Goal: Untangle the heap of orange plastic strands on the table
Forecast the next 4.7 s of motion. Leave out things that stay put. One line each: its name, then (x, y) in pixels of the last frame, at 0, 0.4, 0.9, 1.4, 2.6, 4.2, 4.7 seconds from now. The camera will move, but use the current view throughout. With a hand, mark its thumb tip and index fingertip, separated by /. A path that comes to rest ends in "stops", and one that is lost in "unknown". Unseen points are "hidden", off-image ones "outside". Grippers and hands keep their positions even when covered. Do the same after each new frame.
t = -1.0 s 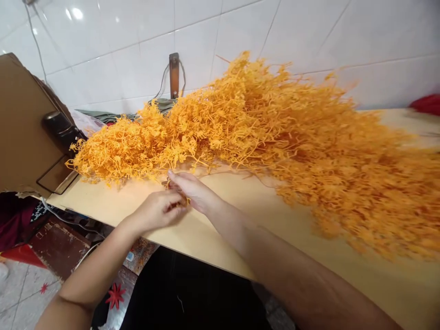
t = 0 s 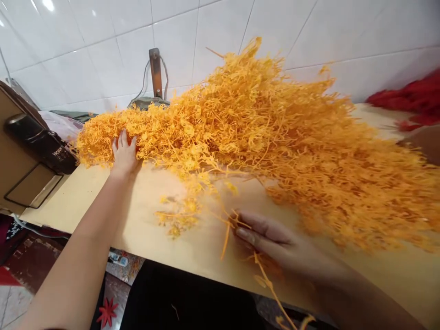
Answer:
small tangled orange plastic sprig: (253, 255) (241, 261) (254, 294) outside (232, 202) (209, 203) (210, 196)
heap of orange plastic strands: (203, 119) (201, 116) (199, 116) (191, 111) (208, 117) stops
left hand: (139, 157)/(136, 136) (133, 159)/(133, 136) (208, 156)/(216, 126) (176, 138)/(179, 119) (216, 169)/(213, 176) (209, 151)/(210, 160) (274, 138)/(277, 138)
right hand: (232, 232)/(233, 240) (216, 225)/(222, 236) (226, 239)/(235, 256) (408, 218)/(381, 229) (217, 180)/(216, 170) (210, 184)/(217, 194) (216, 175)/(216, 184)

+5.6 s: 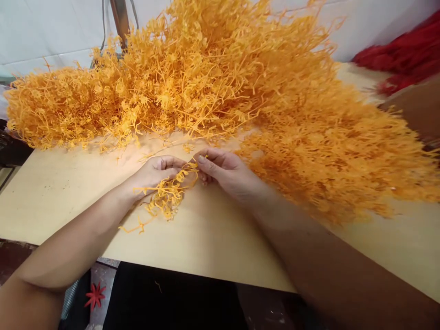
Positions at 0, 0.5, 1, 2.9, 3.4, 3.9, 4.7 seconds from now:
small tangled orange plastic sprig: (167, 193) (167, 207) (157, 246) (192, 185) (201, 191) (196, 199) (218, 191)
left hand: (186, 174)/(190, 170) (202, 180)/(195, 190) (213, 229)/(190, 225) (178, 172)/(177, 168) (192, 178)/(194, 169) (206, 176)/(190, 185) (196, 161)/(194, 174)
right hand: (194, 158)/(194, 165) (189, 155)/(204, 175) (218, 131)/(230, 150) (200, 154)/(201, 170) (197, 160)/(201, 164) (189, 160)/(199, 170) (218, 144)/(223, 145)

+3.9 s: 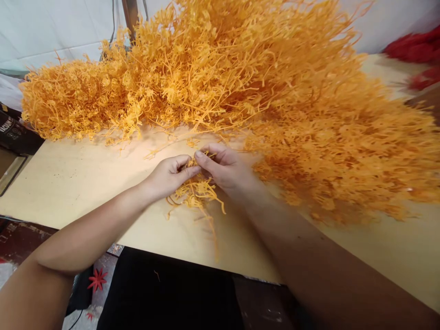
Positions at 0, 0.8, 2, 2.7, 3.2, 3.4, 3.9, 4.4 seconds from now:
small tangled orange plastic sprig: (195, 191) (217, 183) (181, 182) (174, 179) (180, 187) (186, 185) (190, 173) (191, 180)
left hand: (206, 168)/(190, 177) (196, 152)/(194, 167) (189, 162)/(189, 151) (177, 168)/(193, 154) (189, 155)/(189, 160) (189, 155)/(190, 159) (180, 154)/(190, 150) (206, 171)/(200, 157)
right hand: (190, 152)/(199, 163) (221, 137)/(226, 139) (181, 168)/(185, 170) (192, 153)/(192, 159) (186, 173)/(192, 160) (192, 173)/(201, 159) (213, 159)/(220, 150) (195, 153)/(197, 155)

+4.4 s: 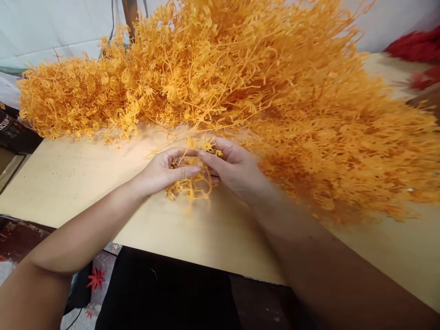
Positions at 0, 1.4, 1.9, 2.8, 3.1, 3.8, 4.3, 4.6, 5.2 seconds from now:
small tangled orange plastic sprig: (190, 180) (167, 200) (162, 168) (175, 171) (182, 177) (183, 188) (186, 216) (169, 156) (168, 163)
left hand: (205, 171)/(200, 156) (186, 188)/(183, 189) (166, 156)/(168, 152) (186, 164)/(189, 153) (200, 166)/(194, 160) (205, 172)/(194, 179) (214, 201)/(195, 203) (175, 134)/(167, 149) (175, 138)/(174, 150)
right hand: (194, 152)/(196, 154) (249, 124)/(261, 139) unknown

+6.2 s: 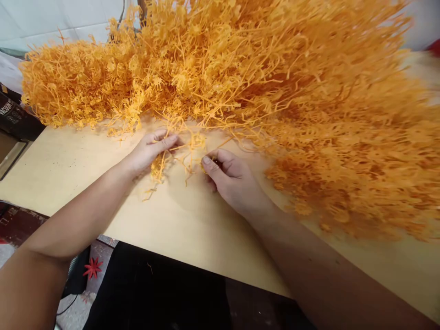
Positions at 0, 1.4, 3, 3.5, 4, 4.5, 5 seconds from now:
small tangled orange plastic sprig: (168, 156) (171, 174) (175, 159) (179, 165) (178, 166) (179, 169) (174, 172)
left hand: (187, 136)/(181, 145) (203, 165)/(188, 169) (176, 124)/(208, 138) (186, 130)/(215, 150) (184, 130)/(213, 145) (187, 131)/(200, 158) (174, 131)/(172, 150)
right hand: (196, 156)/(208, 170) (183, 169)/(199, 167) (184, 166)/(188, 170) unknown

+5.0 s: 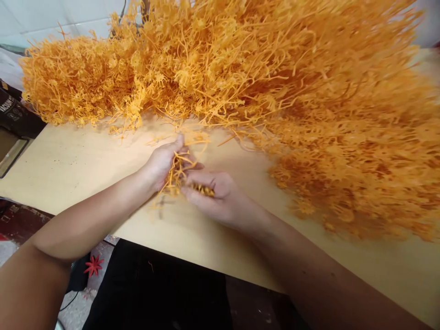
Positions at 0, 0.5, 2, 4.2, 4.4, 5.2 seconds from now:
small tangled orange plastic sprig: (176, 170) (178, 165) (180, 163) (177, 153) (177, 155) (172, 162)
left hand: (176, 128)/(174, 147) (179, 130)/(180, 152) (176, 127)/(186, 144) (167, 124)/(181, 133) (168, 125)/(181, 135) (179, 121)/(183, 142)
right hand: (178, 201)/(193, 212) (207, 169)/(204, 162) (190, 164)/(198, 173) unknown

